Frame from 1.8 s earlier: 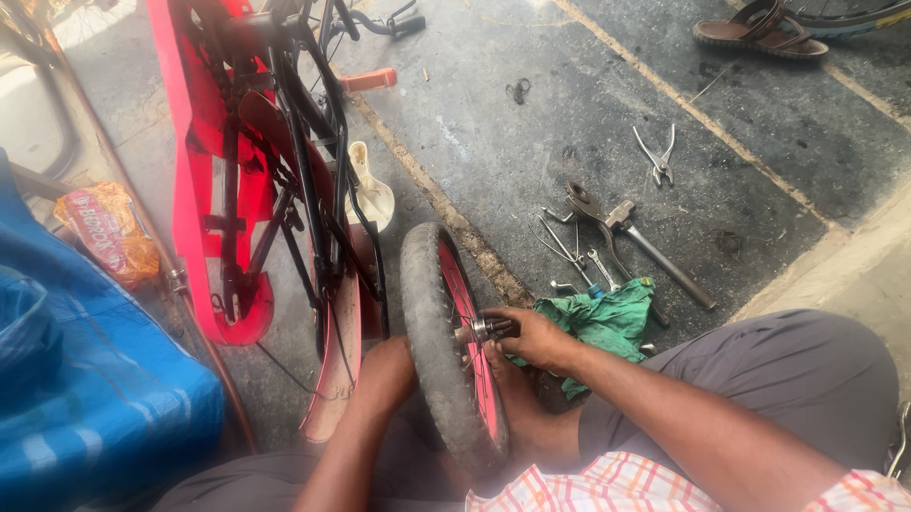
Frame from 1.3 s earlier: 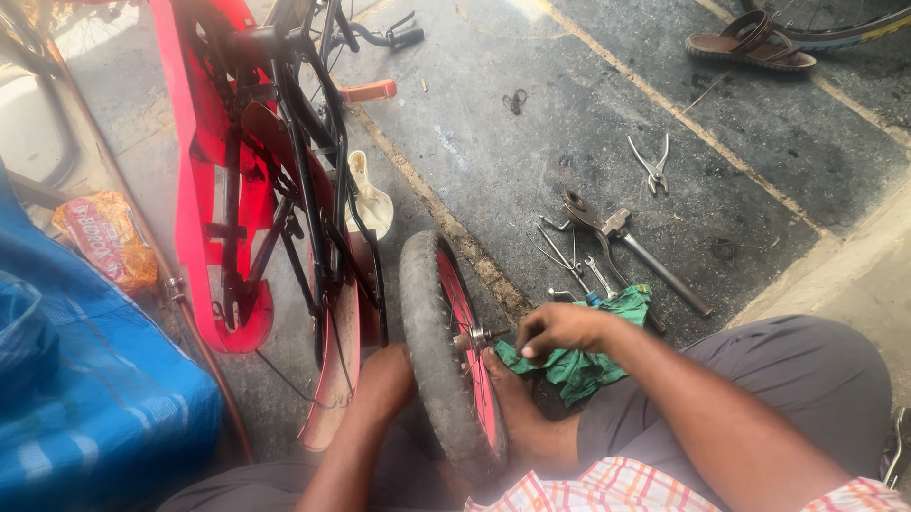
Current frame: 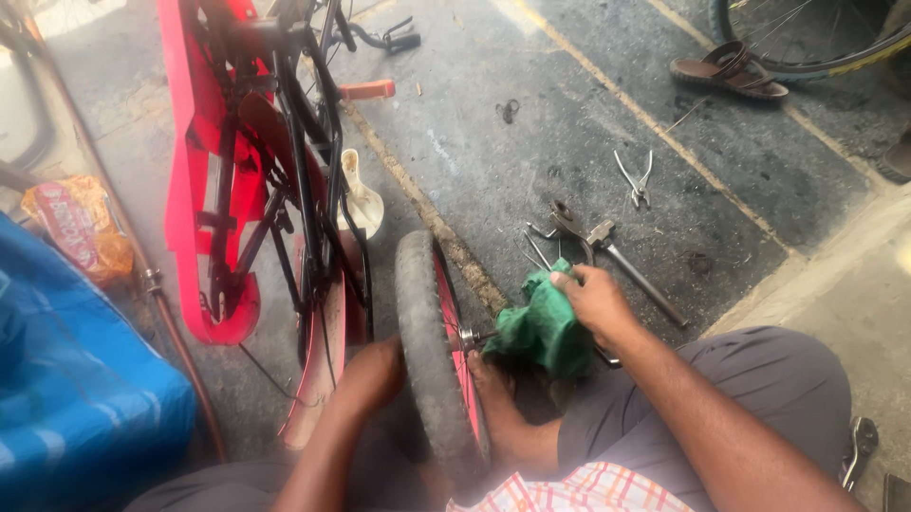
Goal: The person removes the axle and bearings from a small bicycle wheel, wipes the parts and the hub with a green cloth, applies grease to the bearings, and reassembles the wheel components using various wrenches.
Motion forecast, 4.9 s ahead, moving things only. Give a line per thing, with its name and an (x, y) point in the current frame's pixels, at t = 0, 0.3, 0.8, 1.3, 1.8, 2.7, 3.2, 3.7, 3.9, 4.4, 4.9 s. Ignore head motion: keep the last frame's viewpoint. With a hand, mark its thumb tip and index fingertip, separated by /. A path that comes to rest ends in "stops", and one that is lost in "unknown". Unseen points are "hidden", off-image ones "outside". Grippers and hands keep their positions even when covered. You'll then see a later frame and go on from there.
green cloth: (544, 324) (516, 331) (508, 332) (514, 312) (503, 309) (493, 357) (495, 312) (490, 356) (477, 321) (493, 318) (494, 354)
left hand: (396, 367)/(397, 360) (400, 351)/(403, 360) (398, 342)/(399, 375) (400, 367)/(407, 356) (393, 365)/(397, 366) stops
right hand: (557, 283)/(557, 286) (549, 298)/(539, 305) (514, 352)/(500, 323) (491, 347)/(494, 341) (491, 356)/(490, 341) (488, 324)/(492, 332) (492, 352)/(482, 332) (483, 328)/(488, 337) (499, 334)/(483, 318) (494, 351)/(487, 341) (473, 322)/(483, 323)

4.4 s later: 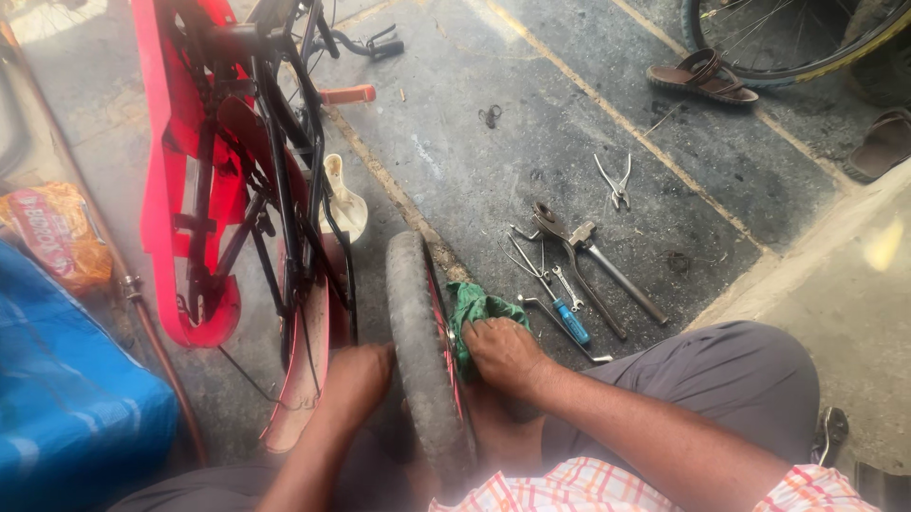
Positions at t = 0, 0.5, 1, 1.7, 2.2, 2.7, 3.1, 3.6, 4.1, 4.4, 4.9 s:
green cloth: (480, 311) (484, 349) (471, 304) (566, 304) (586, 286) (563, 292) (589, 305) (514, 328) (513, 323) (490, 312) (514, 301)
small bicycle wheel with pink rim: (428, 356) (429, 358) (425, 357) (427, 357) (423, 344) (443, 314) (453, 354) stops
small metal axle nut: hidden hidden hidden hidden hidden hidden hidden (571, 265) (515, 287) hidden hidden
left hand: (382, 359)/(385, 360) (383, 361)/(386, 362) (379, 367)/(379, 369) (378, 367)/(378, 369) (375, 365)/(378, 365) (417, 312)/(414, 290) (565, 324)/(524, 279) (508, 294)/(512, 294) (509, 297)/(502, 276) (491, 283)/(491, 277) (496, 286)/(498, 274)
right hand: (482, 345)/(476, 335) (463, 318)/(473, 319) (473, 346)/(468, 334) (587, 263)/(593, 255) (467, 334)/(461, 326) (595, 302)/(592, 297) (579, 277)/(578, 267) (573, 271)/(575, 261) (517, 289)/(510, 282) (518, 314)/(498, 284) (550, 269)/(542, 249)

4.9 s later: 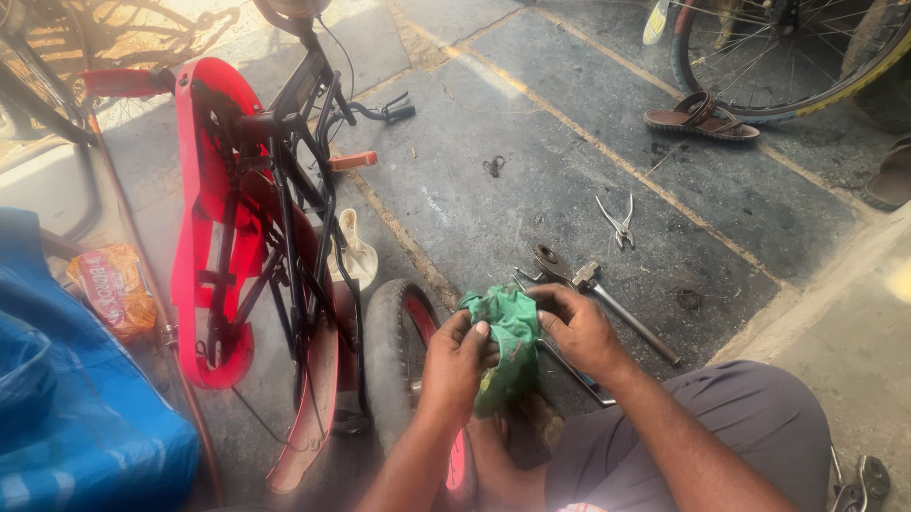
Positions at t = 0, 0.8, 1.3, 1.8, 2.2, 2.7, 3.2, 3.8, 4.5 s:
green cloth: (505, 341) (505, 317) (464, 258) (473, 287) (470, 285) (470, 285) (482, 288) (490, 304) (602, 332)
small bicycle wheel with pink rim: (408, 384) (408, 384) (408, 384) (408, 384) (408, 384) (408, 384) (408, 384) (408, 384) (435, 392)
small metal axle nut: hidden hidden (488, 380) (475, 377) (471, 377) (469, 378) (469, 379) hidden hidden
left hand: (488, 327)/(492, 316) (478, 296)/(490, 283) (453, 268)/(466, 249) (453, 275)/(468, 250) (455, 273)/(468, 253) (450, 274)/(468, 253) (460, 275)/(477, 255) (507, 288)/(512, 269) (377, 380)/(436, 350)
right hand: (540, 310)/(533, 291) (552, 307)/(558, 307) (488, 384)/(497, 382) (485, 385)/(482, 372) (489, 384)/(475, 368) (487, 381)/(473, 365) (483, 386)/(478, 373) (510, 305)/(523, 278) (621, 317)/(624, 310)

